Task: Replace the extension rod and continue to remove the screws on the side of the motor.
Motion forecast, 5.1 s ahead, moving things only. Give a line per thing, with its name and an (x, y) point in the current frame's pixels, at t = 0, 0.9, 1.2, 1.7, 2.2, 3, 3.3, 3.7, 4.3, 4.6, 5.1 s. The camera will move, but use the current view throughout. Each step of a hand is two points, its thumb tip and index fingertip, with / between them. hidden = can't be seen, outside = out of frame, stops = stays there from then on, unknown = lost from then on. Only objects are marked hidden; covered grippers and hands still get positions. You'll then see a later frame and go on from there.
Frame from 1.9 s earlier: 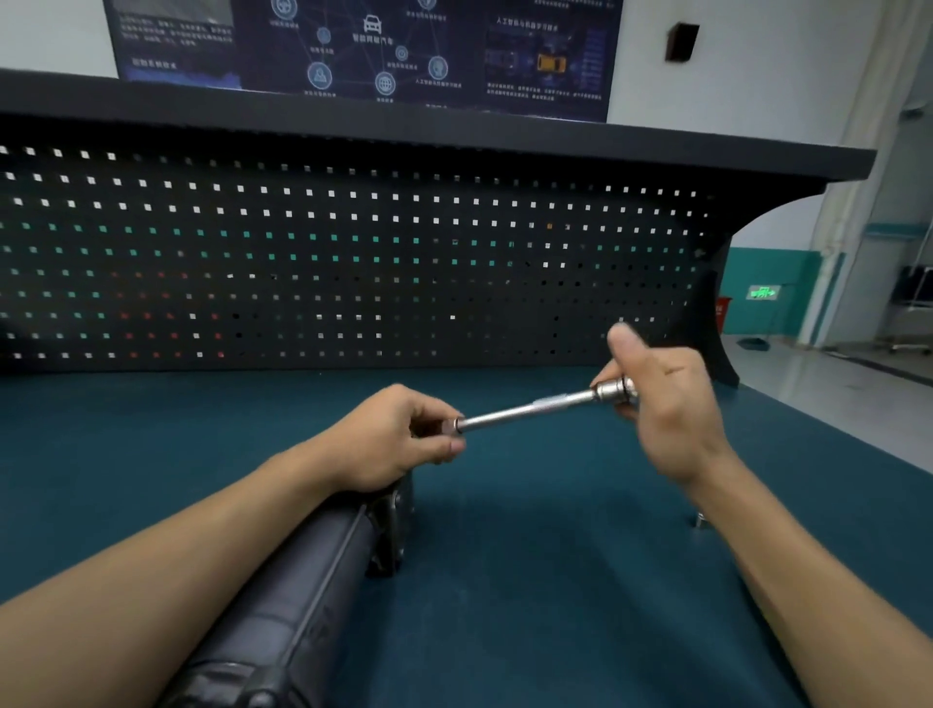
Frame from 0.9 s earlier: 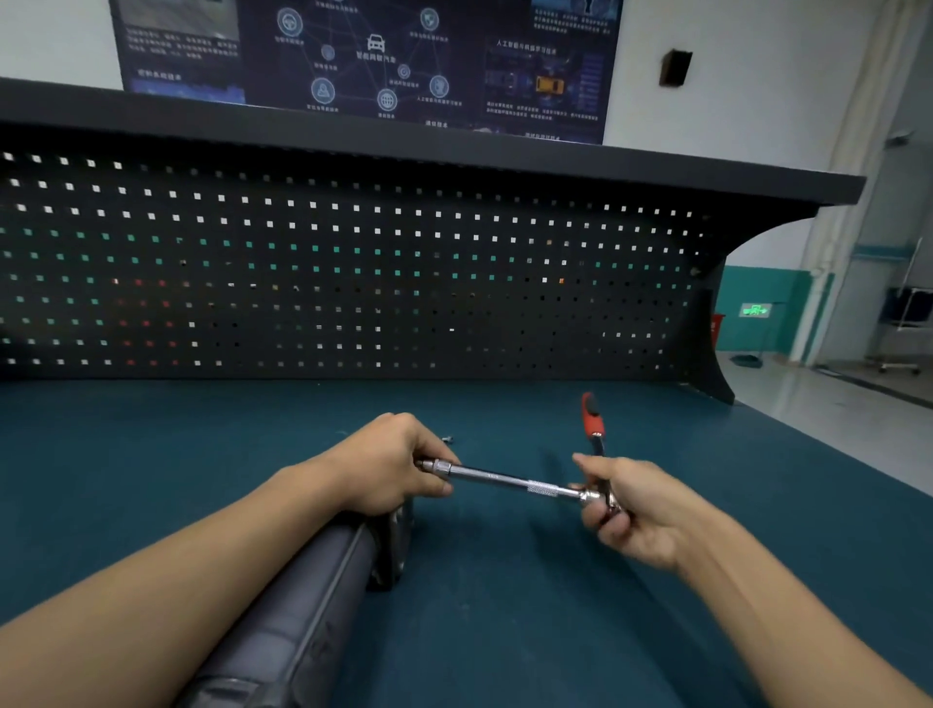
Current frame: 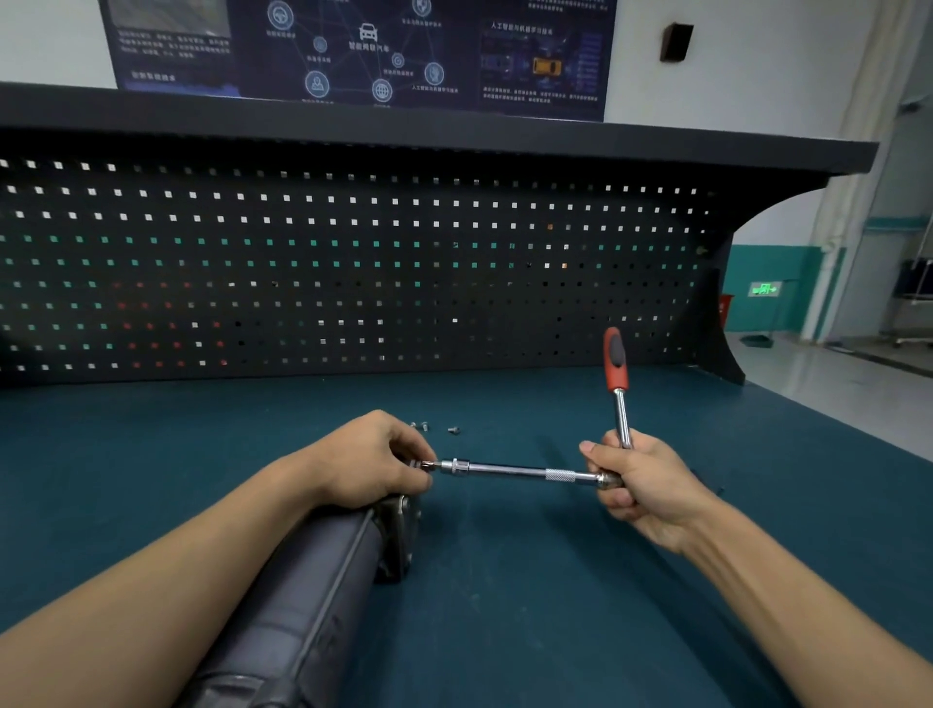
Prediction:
red-handled ratchet wrench with extension rod: (602, 479) (599, 487) (586, 475) (604, 475) (605, 486) (600, 473) (607, 473) (594, 473) (604, 474) (604, 489) (584, 463)
left hand: (429, 480)/(436, 477) (456, 470)/(446, 490) (462, 466)/(457, 482) (460, 467)/(448, 484) (456, 471)/(451, 480) (467, 469)/(448, 493) (466, 469)/(449, 488) (464, 463)/(456, 482) (463, 465)/(459, 479) (463, 467)/(459, 479) (465, 464)/(449, 485)
right hand: (581, 447)/(620, 451) (568, 455)/(603, 464) (567, 439)/(616, 459) (584, 419)/(598, 449) (571, 443)/(597, 465) (579, 415)/(605, 444) (588, 426)/(605, 451) (575, 440)/(614, 461) (607, 398)/(610, 450) (592, 432)/(605, 464) (576, 429)/(620, 467)

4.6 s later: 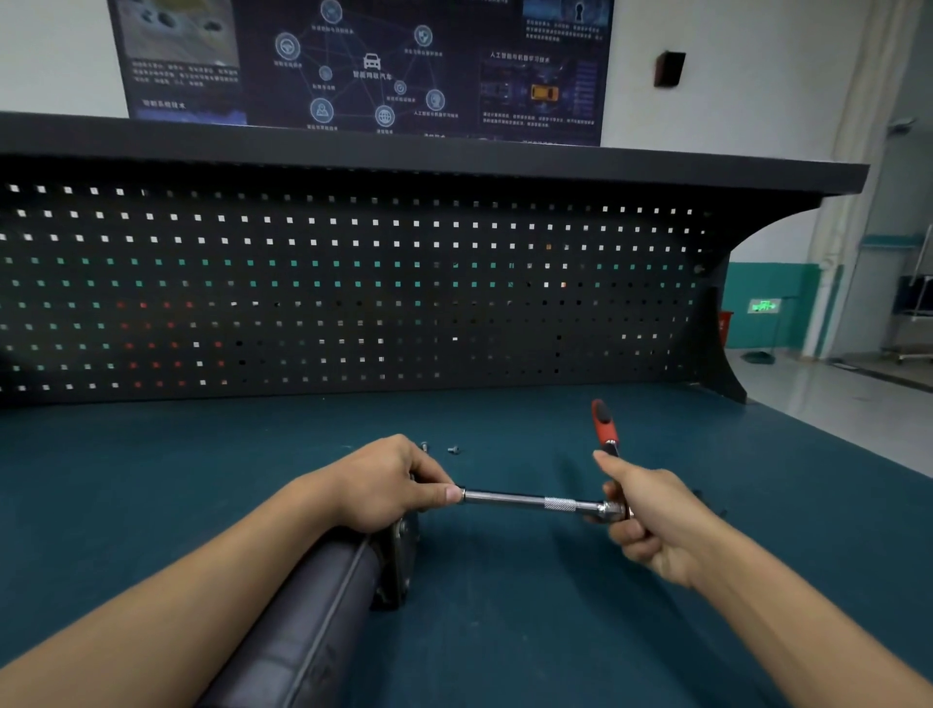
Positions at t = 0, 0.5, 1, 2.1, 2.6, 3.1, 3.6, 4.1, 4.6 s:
red-handled ratchet wrench with extension rod: (606, 511) (585, 484) (602, 496) (606, 485) (608, 523) (607, 494) (609, 501) (609, 521) (599, 490)
right hand: (593, 452)/(607, 485) (576, 449)/(622, 489) (582, 437)/(619, 470) (618, 426)/(601, 470) (605, 475)/(607, 497) (623, 430)/(603, 476) (614, 427)/(608, 475) (601, 494)/(600, 510) (595, 438)/(624, 481)

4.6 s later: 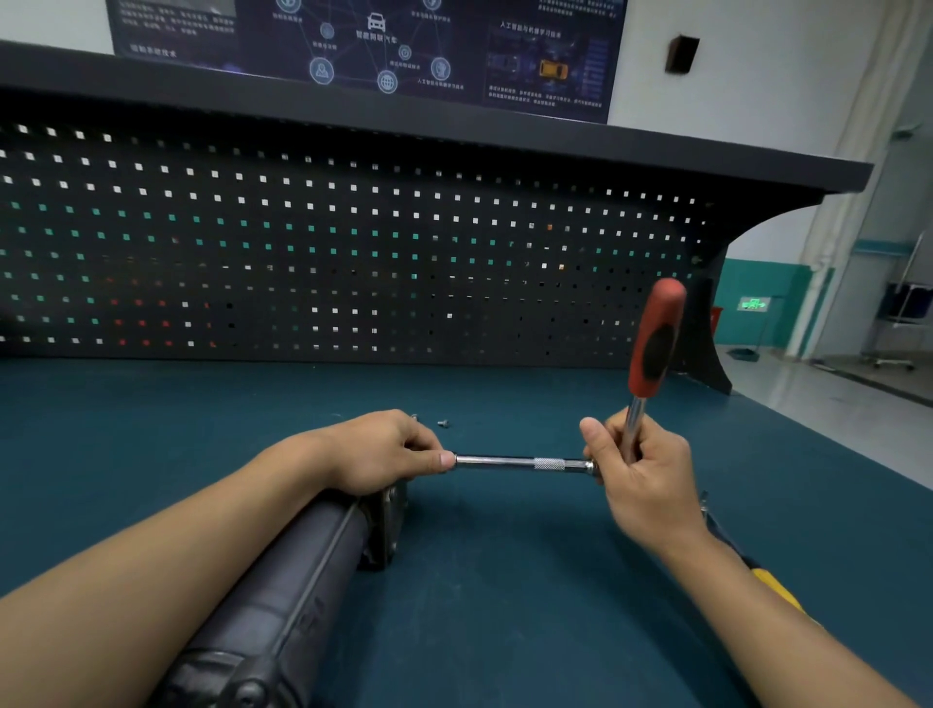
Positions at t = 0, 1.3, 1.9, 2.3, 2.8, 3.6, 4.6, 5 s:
red-handled ratchet wrench with extension rod: (586, 466) (584, 460) (598, 475) (599, 482) (584, 469) (599, 477) (592, 479) (585, 463)
right hand: (585, 415)/(611, 459) (573, 424)/(594, 446) (582, 423)/(590, 452) (574, 445)/(590, 467) (564, 431)/(607, 457) (585, 418)/(593, 451) (572, 427)/(596, 457) (577, 417)/(611, 458)

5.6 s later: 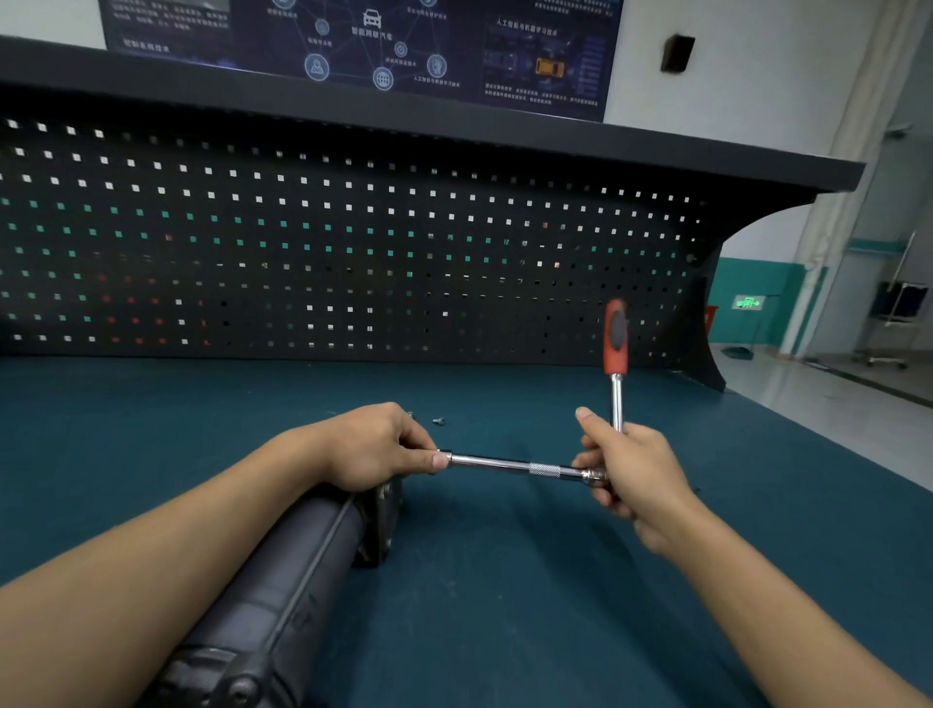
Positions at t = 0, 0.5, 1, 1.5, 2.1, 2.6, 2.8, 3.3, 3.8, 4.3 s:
right hand: (577, 409)/(585, 443) (576, 431)/(583, 461) (561, 432)/(582, 452) (555, 432)/(586, 460) (557, 435)/(576, 463) (567, 440)/(587, 457) (556, 444)/(578, 449) (568, 417)/(580, 448) (583, 415)/(577, 449) (574, 429)/(583, 459)

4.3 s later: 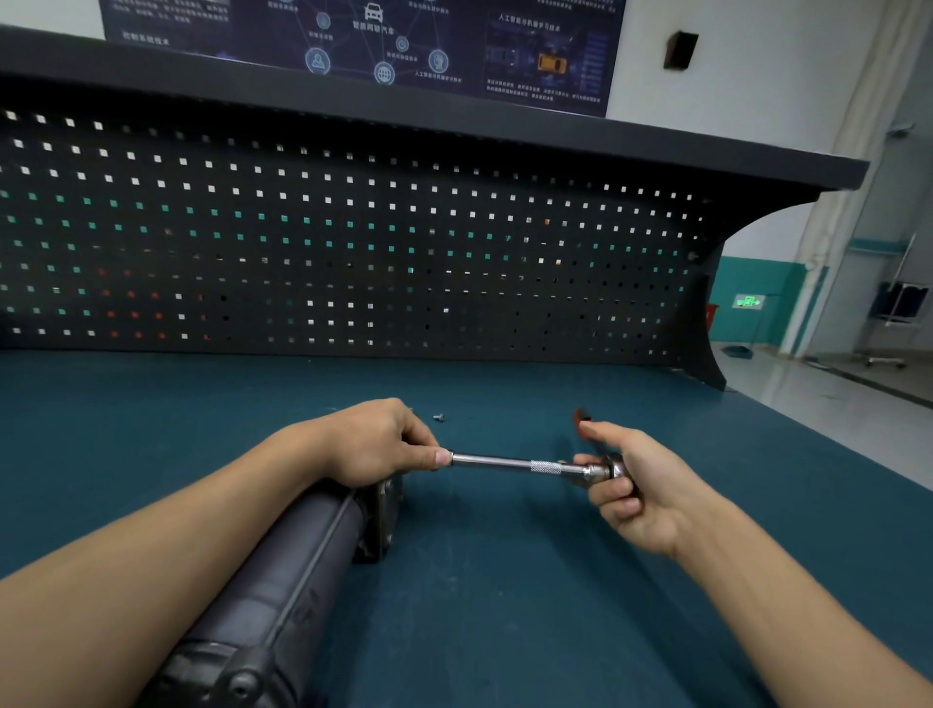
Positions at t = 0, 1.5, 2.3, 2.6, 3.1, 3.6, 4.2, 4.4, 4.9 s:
left hand: (451, 454)/(438, 470) (454, 452)/(417, 471) (453, 453)/(413, 469) (455, 453)/(413, 471) (455, 453)/(431, 469) (449, 451)/(430, 469) (450, 452)/(431, 467) (450, 451)/(433, 466) (454, 451)/(443, 465)
right hand: (575, 426)/(584, 456) (576, 404)/(579, 438) (575, 418)/(576, 446) (577, 415)/(582, 443) (566, 422)/(579, 436) (561, 428)/(563, 441) (569, 431)/(576, 463) (567, 441)/(576, 473) (571, 424)/(600, 458)

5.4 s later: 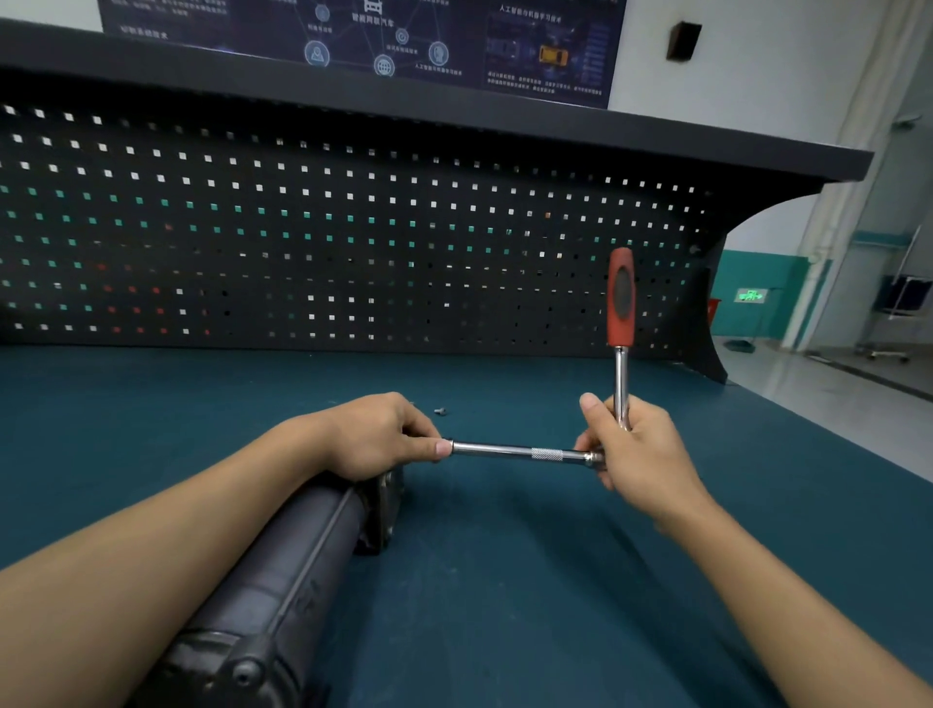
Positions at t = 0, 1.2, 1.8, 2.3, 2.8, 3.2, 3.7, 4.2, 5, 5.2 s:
red-handled ratchet wrench with extension rod: (592, 458) (584, 463) (574, 451) (591, 464) (591, 458) (590, 461) (577, 454) (590, 457) (595, 468) (596, 466)
right hand: (583, 393)/(594, 437) (562, 427)/(608, 444) (568, 420)/(621, 463) (571, 404)/(597, 440) (575, 411)/(567, 427) (572, 408)/(583, 436) (564, 430)/(596, 458) (570, 407)/(580, 433) (567, 423)/(582, 451) (572, 428)/(589, 449)

